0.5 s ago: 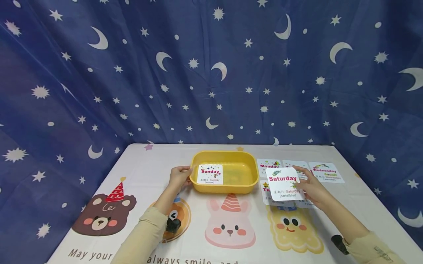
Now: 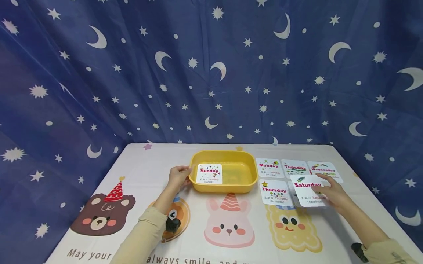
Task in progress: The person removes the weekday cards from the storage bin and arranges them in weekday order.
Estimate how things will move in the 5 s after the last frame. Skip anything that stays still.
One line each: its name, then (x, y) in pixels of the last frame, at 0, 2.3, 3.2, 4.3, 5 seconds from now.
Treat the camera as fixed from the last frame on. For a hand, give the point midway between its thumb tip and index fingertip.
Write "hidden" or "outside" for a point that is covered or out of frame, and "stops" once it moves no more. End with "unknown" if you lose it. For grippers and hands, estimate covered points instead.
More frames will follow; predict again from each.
Saturday card: (309, 190) (338, 195) stops
right hand: (313, 181) (338, 187) (329, 176) (271, 162) (239, 162)

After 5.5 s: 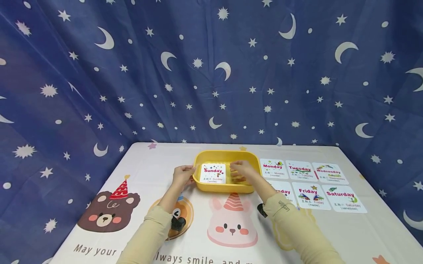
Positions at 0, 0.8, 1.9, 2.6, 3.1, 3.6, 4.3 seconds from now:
Sunday card: (213, 173) (212, 174) (212, 170) (225, 167) (228, 170) (239, 177) (264, 196)
right hand: (230, 166) (225, 165) (223, 166) (235, 161) (239, 163) (249, 168) (272, 185)

